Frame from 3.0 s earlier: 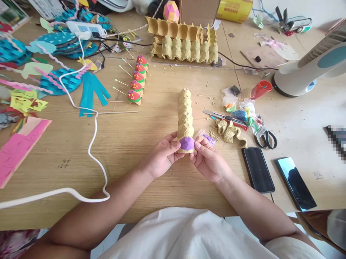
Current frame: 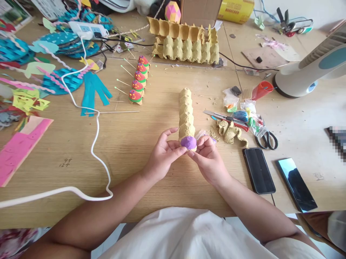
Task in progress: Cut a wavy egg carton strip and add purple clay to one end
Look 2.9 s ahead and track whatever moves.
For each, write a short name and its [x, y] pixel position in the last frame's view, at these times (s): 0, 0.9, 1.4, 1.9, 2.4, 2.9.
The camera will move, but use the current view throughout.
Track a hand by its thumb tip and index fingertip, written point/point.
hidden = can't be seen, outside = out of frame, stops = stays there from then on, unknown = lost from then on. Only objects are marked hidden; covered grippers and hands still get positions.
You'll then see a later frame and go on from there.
right hand: [188, 153]/[200, 147] [189, 153]/[201, 147] [189, 153]/[201, 148] [194, 149]/[201, 146] [190, 149]/[197, 147] [190, 149]/[201, 146]

